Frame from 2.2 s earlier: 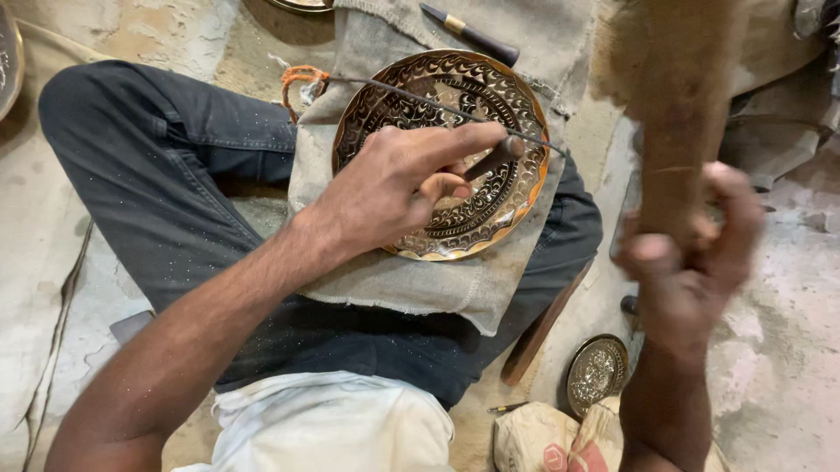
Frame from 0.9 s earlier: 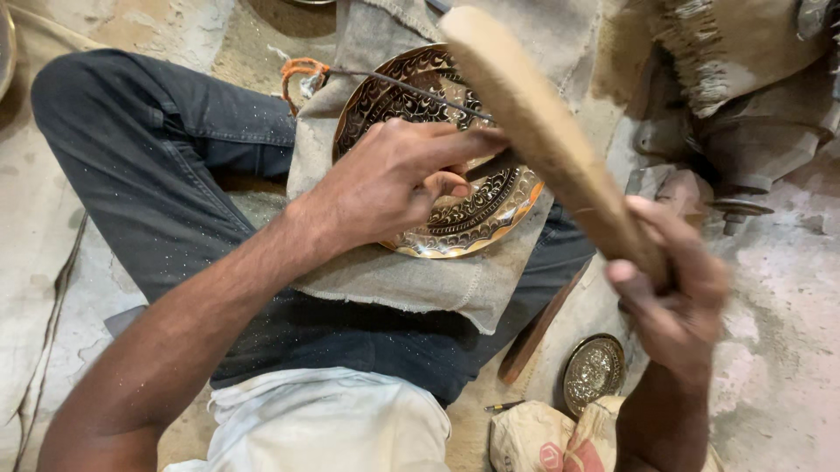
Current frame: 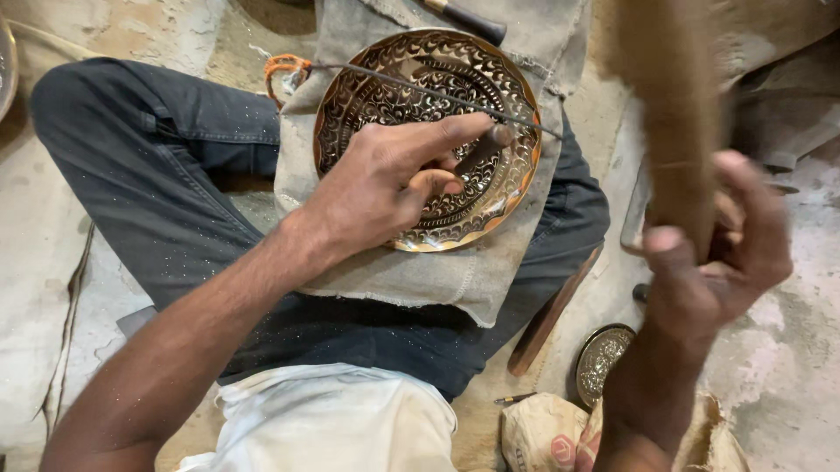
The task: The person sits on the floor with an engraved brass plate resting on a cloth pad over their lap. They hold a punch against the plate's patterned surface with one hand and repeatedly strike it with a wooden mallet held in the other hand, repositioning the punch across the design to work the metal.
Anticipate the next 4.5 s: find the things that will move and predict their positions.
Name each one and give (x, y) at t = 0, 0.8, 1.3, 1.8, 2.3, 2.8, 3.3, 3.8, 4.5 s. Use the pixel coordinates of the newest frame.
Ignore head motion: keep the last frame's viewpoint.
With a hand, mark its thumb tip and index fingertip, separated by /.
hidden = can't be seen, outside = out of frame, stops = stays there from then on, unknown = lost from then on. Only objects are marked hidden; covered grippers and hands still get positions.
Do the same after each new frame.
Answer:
dark metal punch: (480, 151) (491, 154) (494, 155) (490, 159) (497, 156) (442, 125) (435, 150) (441, 146) (452, 151)
flat wooden mallet stick: (676, 111) (613, 122) (577, 121) (554, 129) (603, 125) (652, 124) (600, 104) (648, 106) (575, 114)
left hand: (441, 165)/(490, 112) (460, 164)/(507, 113) (459, 174)/(510, 123) (459, 168)/(518, 122) (463, 177)/(520, 120) (448, 161)/(453, 87) (414, 177)/(434, 111) (426, 178)/(440, 119) (430, 179)/(452, 112)
right hand: (652, 222)/(706, 170) (656, 223)/(696, 167) (635, 237)/(682, 185) (628, 243)/(647, 188) (644, 241)/(667, 189) (619, 242)/(686, 182) (590, 209)/(638, 128) (608, 192)/(651, 111) (623, 209)/(654, 140)

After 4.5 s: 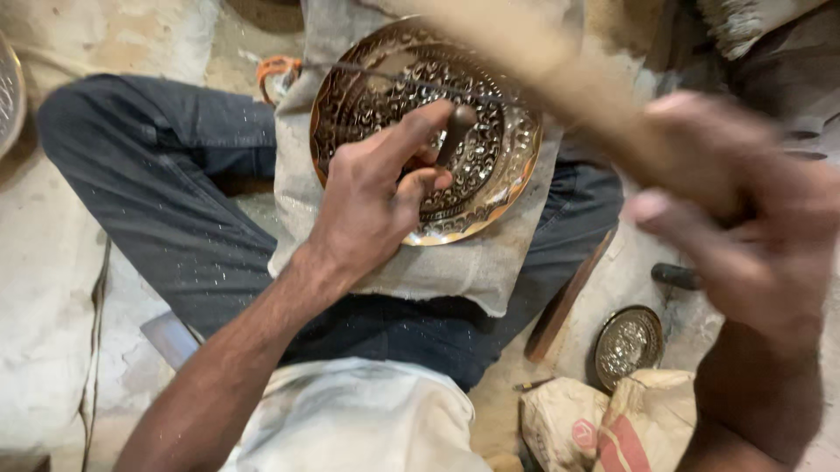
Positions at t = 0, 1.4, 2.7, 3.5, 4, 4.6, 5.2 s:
dark metal punch: (453, 139) (468, 140) (471, 145) (474, 149) stops
flat wooden mallet stick: (577, 92) (694, 79) (612, 92) (618, 100) (585, 118) (539, 120) (664, 102)
left hand: (433, 169)/(451, 99) (434, 171)/(470, 106) (442, 166)/(474, 105) (451, 174)/(481, 111) (441, 177)/(484, 107) (446, 176)/(486, 117) (430, 180)/(482, 114)
right hand: (632, 189)/(663, 114) (665, 196)/(732, 91) (650, 212)/(686, 153) (648, 224)/(679, 160) (644, 227)/(675, 172) (612, 238)/(624, 174) (648, 235)/(697, 174)

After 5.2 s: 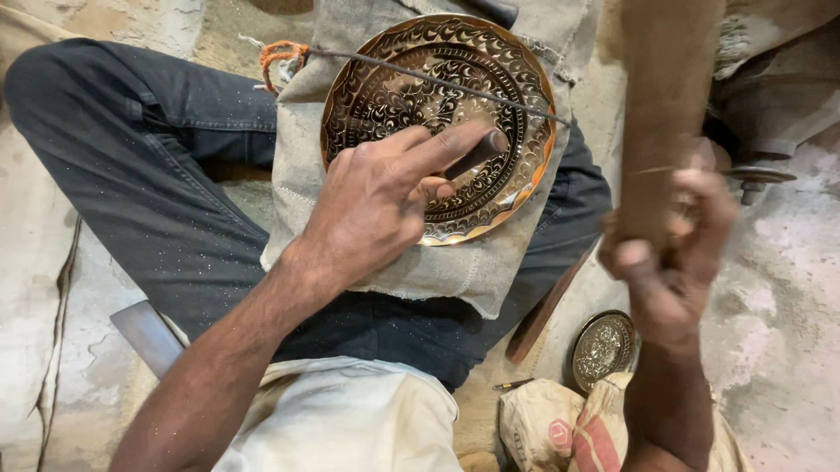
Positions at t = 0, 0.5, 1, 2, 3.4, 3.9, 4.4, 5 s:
dark metal punch: (472, 156) (470, 160) (202, 52) outside outside (137, 16) (283, 46) (210, 67)
flat wooden mallet stick: (660, 118) (543, 137) (698, 104) (674, 220) hidden hidden (519, 321) (590, 214)
left hand: (428, 179)/(486, 116) (418, 176)/(492, 121) (272, 99)/(255, 59) outside outside/(292, 1) (231, 66)/(180, 66) (300, 91)/(271, 90) (278, 113)/(242, 100)
right hand: (637, 245)/(686, 189) (602, 250)/(636, 191) (691, 228)/(734, 183) (654, 256)/(678, 260) (469, 306)/(480, 301) (492, 214)/(506, 199) (536, 225)/(551, 207) (516, 260)/(544, 238)

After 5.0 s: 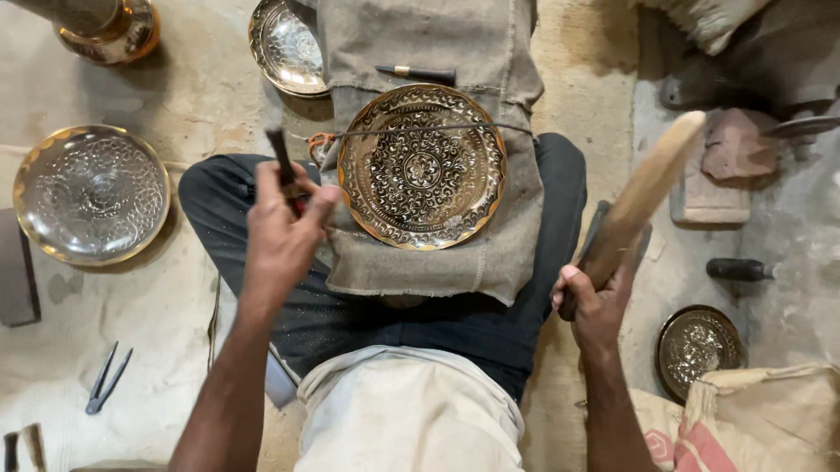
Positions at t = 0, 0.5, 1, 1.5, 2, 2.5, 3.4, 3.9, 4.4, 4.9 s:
dark metal punch: (285, 167) (405, 189) (461, 195) (459, 200) (464, 192) (424, 184) (408, 189) (408, 188) (411, 192) (415, 208)
flat wooden mallet stick: (633, 210) (587, 179) (539, 178) (499, 172) (520, 161) (520, 163) (449, 134) (456, 106) (442, 139) (449, 173)
left hand: (331, 186)/(308, 183) (429, 222)/(425, 194) (445, 219)/(467, 165) (443, 218)/(463, 165) (444, 216)/(464, 168) (436, 212)/(434, 165) (421, 215)/(407, 170) (422, 215)/(405, 163) (420, 218)/(408, 174) (411, 228)/(408, 187)
right hand: (568, 269)/(593, 244) (563, 268)/(594, 224) (583, 271)/(610, 207) (574, 238)/(582, 175) (592, 233)/(606, 185) (574, 247)/(588, 186) (542, 178)/(521, 128) (537, 180)/(525, 115) (536, 206)/(514, 154) (544, 232)/(526, 174)

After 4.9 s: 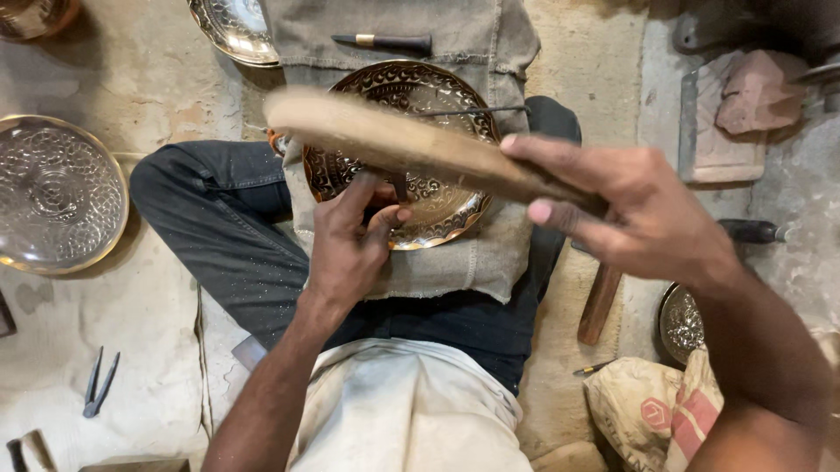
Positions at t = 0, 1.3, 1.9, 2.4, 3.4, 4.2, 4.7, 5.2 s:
dark metal punch: (399, 187) (396, 168) (396, 166) (396, 177) (395, 168) (393, 170) (383, 174) (375, 173)
flat wooden mallet stick: (433, 151) (454, 81) (548, 75) (434, 136) (485, 125) (489, 100) (505, 104) (456, 105)
left hand: (397, 210)/(390, 166) (379, 202)/(385, 141) (376, 201)/(394, 140) (377, 199)/(392, 140) (372, 200)/(392, 147) (364, 202)/(388, 146) (364, 207)/(378, 147) (388, 195)/(384, 150)
right hand: (541, 213)/(520, 149) (526, 184)/(525, 113) (543, 173)/(572, 93) (525, 191)/(533, 115) (531, 208)/(539, 135) (534, 208)/(547, 138) (556, 200)/(576, 128) (544, 209)/(556, 133)

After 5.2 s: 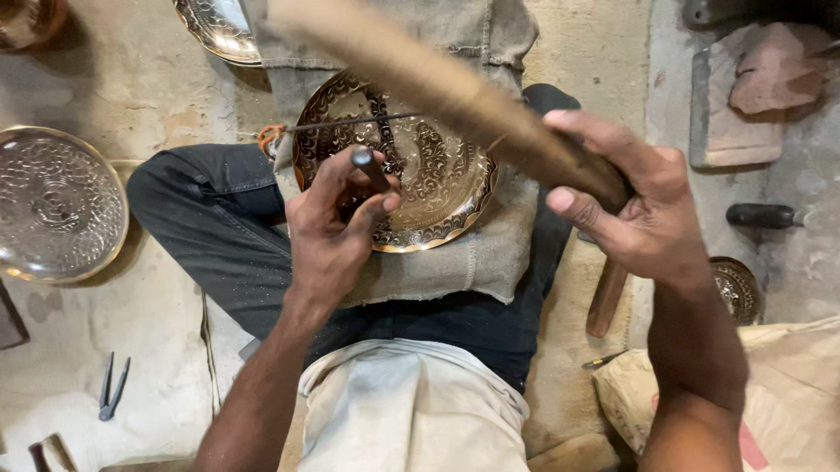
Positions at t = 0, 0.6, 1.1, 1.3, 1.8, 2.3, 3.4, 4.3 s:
dark metal punch: (373, 172) (381, 165) (387, 174) (386, 173) (390, 167) (394, 170) (401, 174) (369, 144)
flat wooden mallet stick: (453, 98) (456, 71) (431, 135) (434, 131) (467, 88) (428, 136) (435, 134) (411, 70)
left hand: (387, 194)/(380, 148) (384, 183)/(381, 141) (379, 187)/(382, 137) (378, 189)/(382, 142) (379, 192)/(386, 148) (375, 191)/(394, 140) (365, 198)/(400, 166) (393, 167)/(376, 135)
right hand: (548, 204)/(558, 124) (530, 162)/(531, 79) (533, 184)/(532, 111) (533, 181)/(529, 109) (545, 195)/(547, 130) (528, 197)/(534, 120) (542, 224)/(538, 161) (523, 164)/(540, 77)

